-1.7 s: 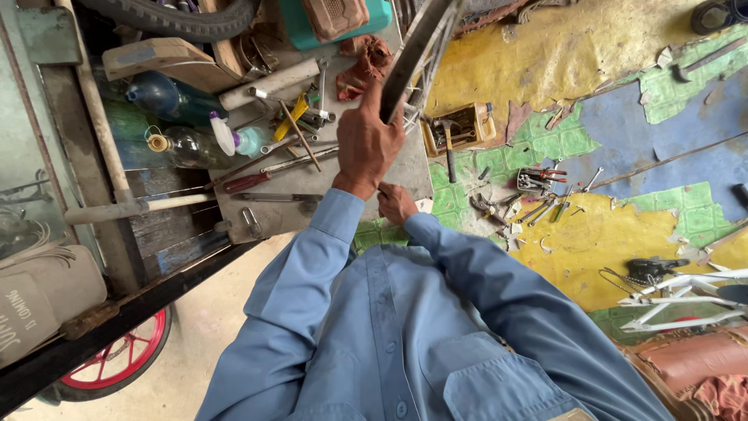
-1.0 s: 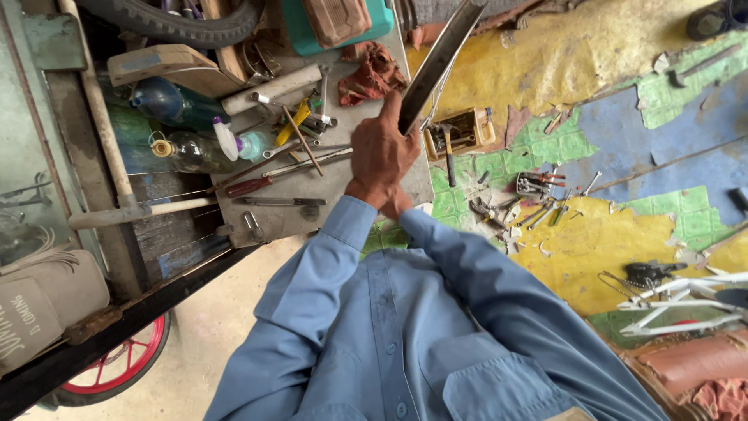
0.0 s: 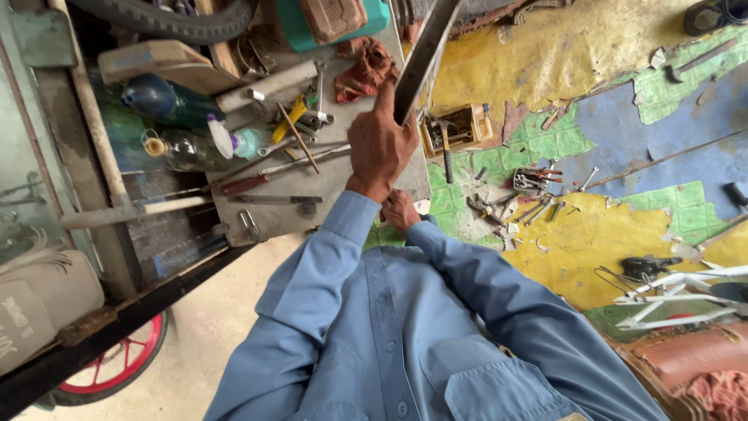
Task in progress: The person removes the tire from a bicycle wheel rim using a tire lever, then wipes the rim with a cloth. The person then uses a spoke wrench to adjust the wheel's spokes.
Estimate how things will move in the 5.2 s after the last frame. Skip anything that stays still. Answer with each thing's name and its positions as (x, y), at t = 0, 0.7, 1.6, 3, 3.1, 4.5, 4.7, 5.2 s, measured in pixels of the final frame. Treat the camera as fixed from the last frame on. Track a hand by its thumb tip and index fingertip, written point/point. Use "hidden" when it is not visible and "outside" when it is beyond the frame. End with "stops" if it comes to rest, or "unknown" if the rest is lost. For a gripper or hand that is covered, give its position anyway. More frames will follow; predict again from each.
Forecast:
spoked bicycle wheel rim: (418, 72) (404, 76) (419, 73) (385, 96) (390, 95) (408, 92) (398, 92) (399, 91)
flat brown tire lever strip: hidden (379, 183) hidden (370, 197) (370, 194) hidden hidden hidden
left hand: (415, 105)/(395, 85) (397, 93)/(378, 86) (413, 92)/(392, 66) (372, 109)/(354, 103) (380, 115)/(359, 109) (394, 122)/(375, 125) (393, 115)/(375, 120) (394, 115)/(376, 117)
right hand: (371, 194)/(367, 197) (374, 185)/(364, 182) (370, 190)/(370, 202) (363, 200)/(350, 190) (363, 197)/(355, 188) (356, 190)/(359, 190) (367, 201)/(362, 204) (370, 200)/(361, 201)

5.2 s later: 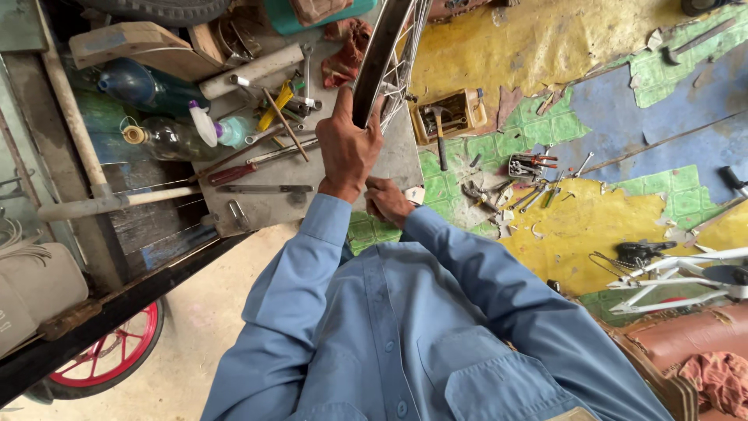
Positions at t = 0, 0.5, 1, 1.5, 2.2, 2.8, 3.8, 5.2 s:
spoked bicycle wheel rim: (386, 72) (393, 77) (393, 70) (394, 53) (392, 52) (405, 56) (387, 53) (391, 73)
left hand: (381, 98)/(362, 100) (387, 108)/(367, 112) (387, 102)/(368, 101) (390, 90)/(371, 89) (385, 94)/(366, 93) (394, 102)/(377, 97) (381, 93)/(364, 89) (361, 130)/(347, 136)
right hand: (361, 188)/(353, 189) (352, 181)/(354, 187) (348, 172)/(349, 172) (355, 183)/(355, 177) (355, 178)/(361, 170) (356, 181)/(349, 166) (354, 176)/(351, 166) (409, 169)/(399, 164)

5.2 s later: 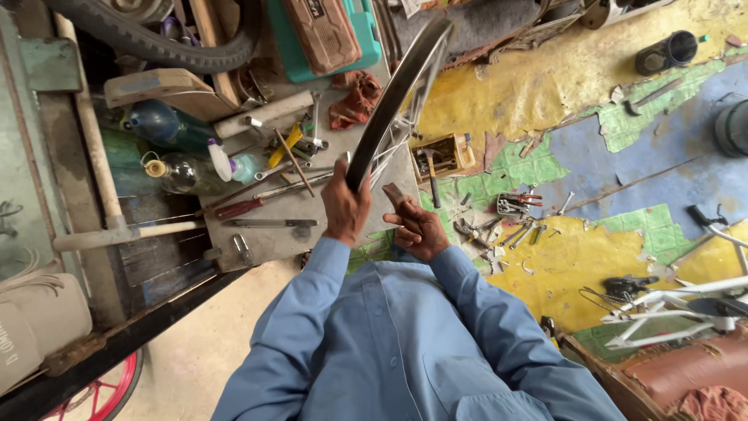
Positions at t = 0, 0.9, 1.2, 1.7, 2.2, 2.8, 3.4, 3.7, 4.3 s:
spoked bicycle wheel rim: (397, 117) (391, 133) (386, 134) (385, 131) (397, 140) (382, 139) (389, 137) stops
flat brown tire lever strip: (395, 195) (359, 230) (356, 226) (368, 231) (366, 232) (363, 233) (370, 235) hidden hidden
left hand: (370, 167)/(356, 172) (360, 164)/(338, 174) (350, 168)/(332, 178) (354, 170)/(338, 186) (370, 179)/(351, 184) (353, 171)/(335, 185) (360, 169)/(343, 178) (361, 170)/(344, 183) (365, 170)/(348, 183)
right hand: (410, 204)/(401, 199) (359, 234)/(343, 225) (360, 231)/(348, 222) (367, 236)/(351, 220) (359, 230)/(363, 231) (365, 245)/(355, 221) (358, 234)/(351, 235) (354, 234)/(355, 233) (362, 231)/(357, 233)

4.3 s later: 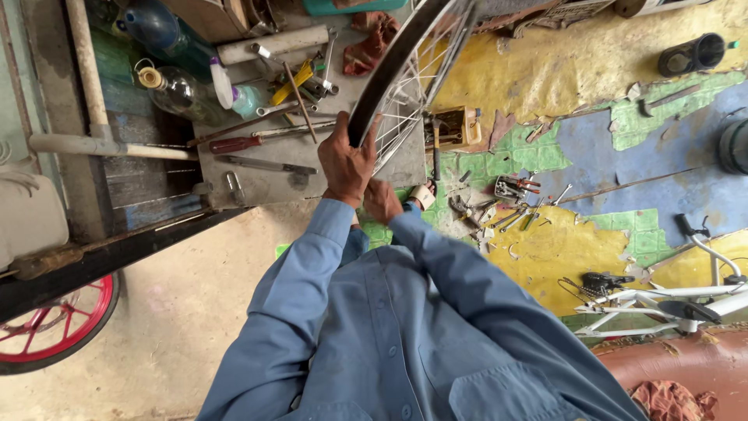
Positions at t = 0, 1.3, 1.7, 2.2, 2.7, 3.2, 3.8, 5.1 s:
spoked bicycle wheel rim: (409, 88) (421, 91) (447, 98) (419, 88) (428, 88) (443, 85) (433, 88) (328, 149)
left hand: (377, 117)/(358, 129) (386, 120)/(364, 129) (403, 141)/(384, 135) (391, 118)/(368, 123) (396, 122)/(373, 131) (405, 129)/(385, 130) (399, 133)/(377, 134) (318, 201)/(317, 222)
right hand: (361, 186)/(356, 188) (363, 184)/(360, 190) (355, 187)/(351, 172) (366, 172)/(365, 165) (368, 177)/(369, 177) (377, 184)/(371, 177) (370, 185)/(360, 172) (377, 68)/(374, 51)

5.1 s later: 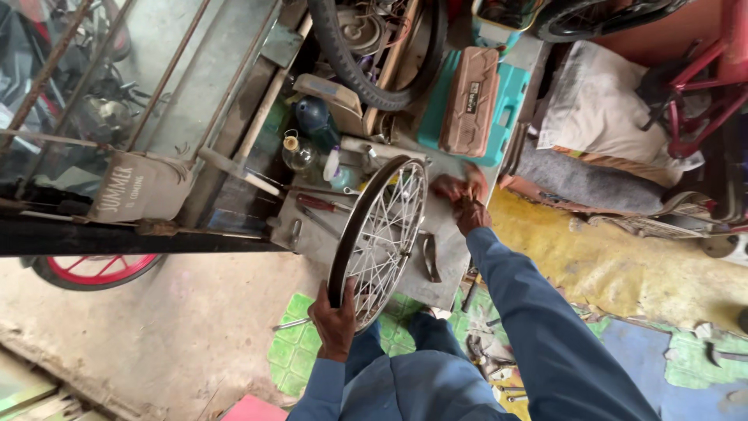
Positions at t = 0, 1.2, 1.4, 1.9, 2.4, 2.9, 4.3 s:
spoked bicycle wheel rim: (380, 243) (427, 232) (425, 228) (412, 225) (389, 227) (394, 227) (407, 232)
reddish cloth rag: (459, 187) (521, 305) (422, 294) (393, 293) (389, 313) (360, 307) (389, 307)
left hand: (351, 279)/(341, 295) (412, 276)/(403, 262) (404, 271)/(409, 259) (394, 278)/(398, 256) (362, 268)/(368, 248) (360, 276)/(366, 256) (390, 252)/(411, 247)
right hand: (451, 200)/(454, 187) (602, 317)/(597, 306) (453, 278)/(439, 268) (381, 298)/(377, 291) (388, 319)/(379, 300) (336, 310)/(336, 308) (403, 304)/(382, 305)

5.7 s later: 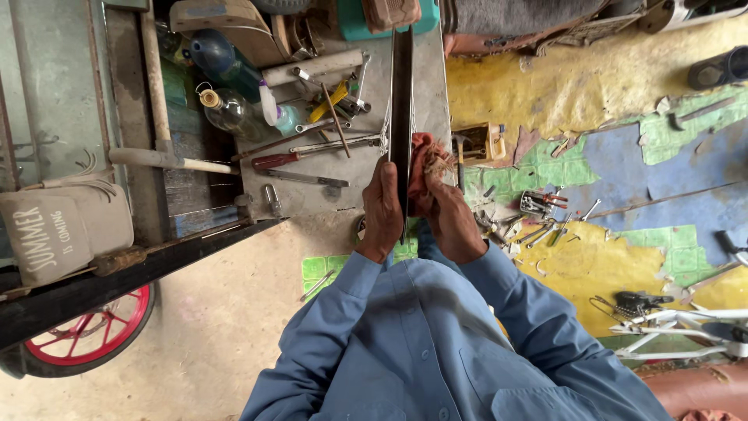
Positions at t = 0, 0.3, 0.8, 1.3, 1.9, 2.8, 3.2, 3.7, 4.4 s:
reddish cloth rag: (427, 170) (429, 180) (435, 198) (435, 179) (410, 229) (464, 224) (410, 243) (427, 218) (414, 250)
left hand: (387, 166)/(404, 161) (388, 161)/(400, 164) (393, 181)/(406, 184) (396, 174)/(407, 187) (371, 181)/(393, 179) (392, 195)/(403, 186) (385, 196)/(396, 186) (387, 191)/(393, 190) (388, 197)/(394, 193)
right hand: (436, 177)/(424, 195) (440, 196)/(425, 213) (451, 205)/(433, 208) (443, 201)/(427, 201) (418, 238)/(408, 235) (410, 237)/(405, 232) (406, 243)/(406, 237) (389, 224)/(386, 220) (405, 232)/(396, 229)

